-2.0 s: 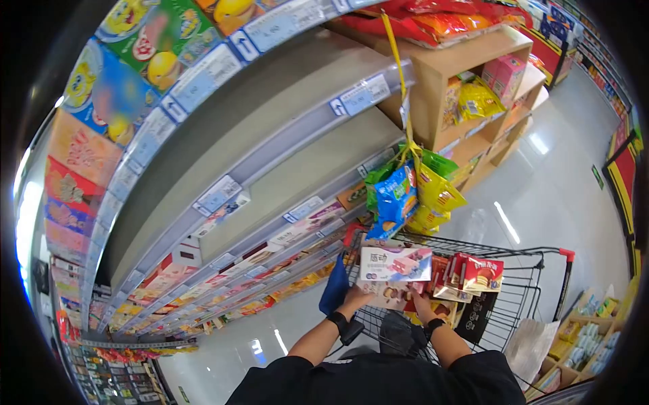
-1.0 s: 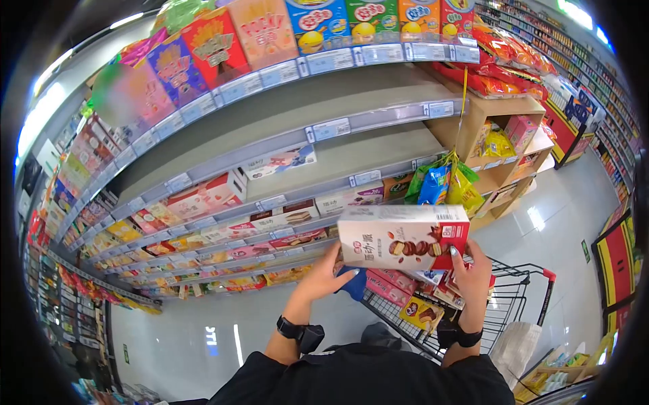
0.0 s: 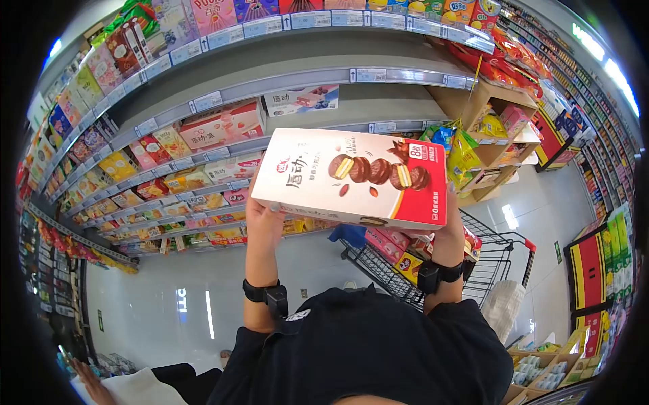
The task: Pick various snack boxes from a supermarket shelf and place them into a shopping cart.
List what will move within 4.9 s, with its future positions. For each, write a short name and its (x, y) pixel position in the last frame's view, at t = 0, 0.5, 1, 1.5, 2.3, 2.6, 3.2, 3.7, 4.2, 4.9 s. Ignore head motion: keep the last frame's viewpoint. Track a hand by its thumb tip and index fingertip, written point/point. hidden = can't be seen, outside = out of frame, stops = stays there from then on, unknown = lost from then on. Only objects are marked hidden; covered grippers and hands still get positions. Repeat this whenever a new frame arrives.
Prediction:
red and white chocolate pie box: (351, 177) (375, 156) (358, 153) (339, 147) (334, 136) (335, 137) (337, 140) (341, 142) (346, 139) (353, 150)
left hand: (272, 199)/(266, 169) (289, 161)/(294, 138) (301, 142)/(307, 132) (287, 138)/(302, 131) (269, 126)/(273, 112) (276, 127)/(280, 121) (288, 143)/(282, 128) (288, 144)/(286, 131) (296, 153)/(290, 125) (291, 134)/(308, 141)
right hand: (450, 176)/(425, 152) (421, 209)/(432, 156) (403, 188)/(408, 146) (388, 177)/(393, 132) (395, 148)/(376, 146) (399, 147)/(393, 133) (393, 142)/(395, 124) (399, 137)/(398, 128) (396, 151)/(400, 125) (418, 141)/(407, 131)

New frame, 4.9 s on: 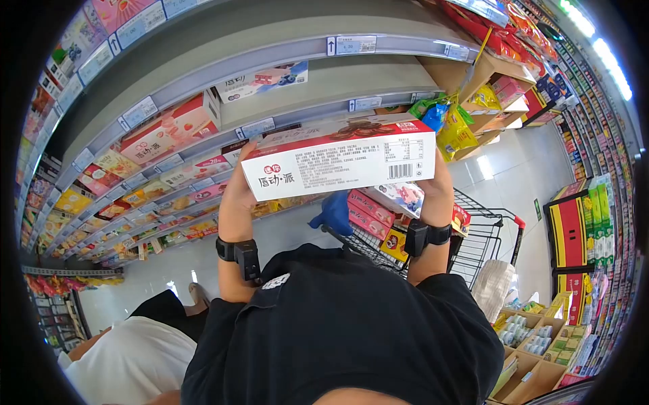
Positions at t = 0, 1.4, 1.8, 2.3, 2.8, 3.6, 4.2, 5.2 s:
red and white chocolate pie box: (340, 157) (337, 157) (345, 151) (329, 150) (345, 172) (383, 196) (404, 193) (378, 200)
left hand: (253, 140)/(277, 144) (246, 144)/(276, 146) (256, 146)/(278, 140) (249, 157)/(264, 158) (296, 205)/(283, 174) (347, 223)/(337, 201) (369, 213)/(356, 190) (339, 234)/(333, 207)
right hand: (427, 145)/(410, 126) (428, 155)/(412, 124) (422, 130)/(398, 114) (399, 145)/(370, 145) (406, 164)/(385, 160) (436, 186)/(418, 182) (453, 190)/(433, 189) (414, 110)/(416, 104)

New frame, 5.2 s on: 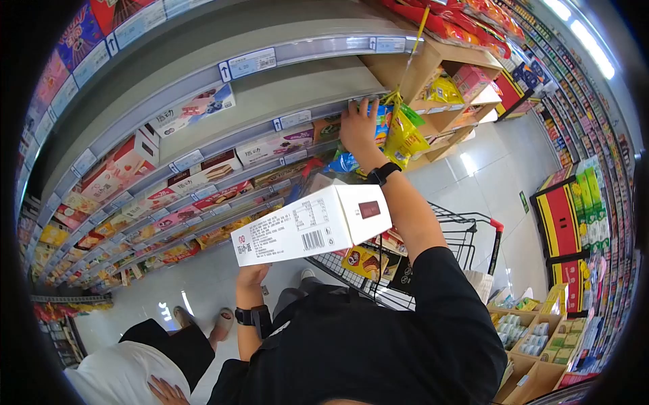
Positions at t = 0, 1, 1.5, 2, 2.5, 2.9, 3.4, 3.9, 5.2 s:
red and white chocolate pie box: (309, 225) (320, 238) (304, 237) (263, 216) (206, 219) (143, 242) (58, 241) (36, 236) (40, 180)
left hand: (268, 264)/(262, 236) (267, 260)/(268, 232) (258, 272)/(251, 237) (219, 270)/(202, 230) (167, 263)/(146, 229) (111, 272)/(85, 244) (62, 284)/(50, 256) (46, 252)/(34, 250) (37, 203)/(33, 201)
right hand: (347, 119)/(350, 112) (366, 136)/(369, 126) (354, 135)/(357, 122) (328, 155)/(324, 144) (264, 164)/(241, 180) (190, 177)/(177, 197) (75, 211)/(67, 161) (53, 207)/(37, 219) (52, 160)/(53, 140)

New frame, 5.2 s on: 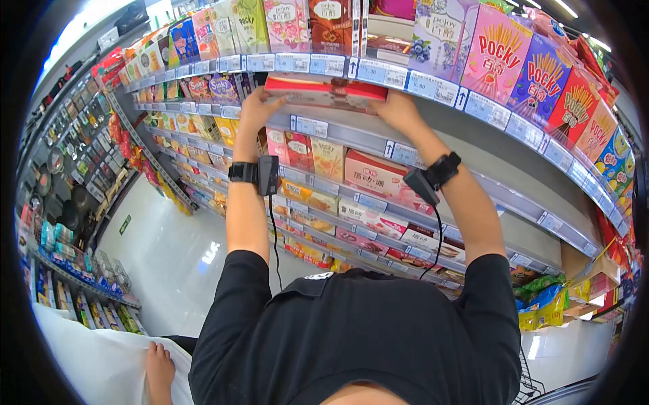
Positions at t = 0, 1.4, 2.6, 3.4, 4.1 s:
left hand: (285, 100)/(273, 90) (294, 80)/(282, 69) (398, 255)/(403, 250) (463, 366)/(458, 366) (452, 371)/(446, 371)
right hand: (368, 103)/(377, 88) (356, 101)/(358, 98) (414, 275)/(414, 263) (468, 386)/(468, 392) (456, 388)/(455, 392)

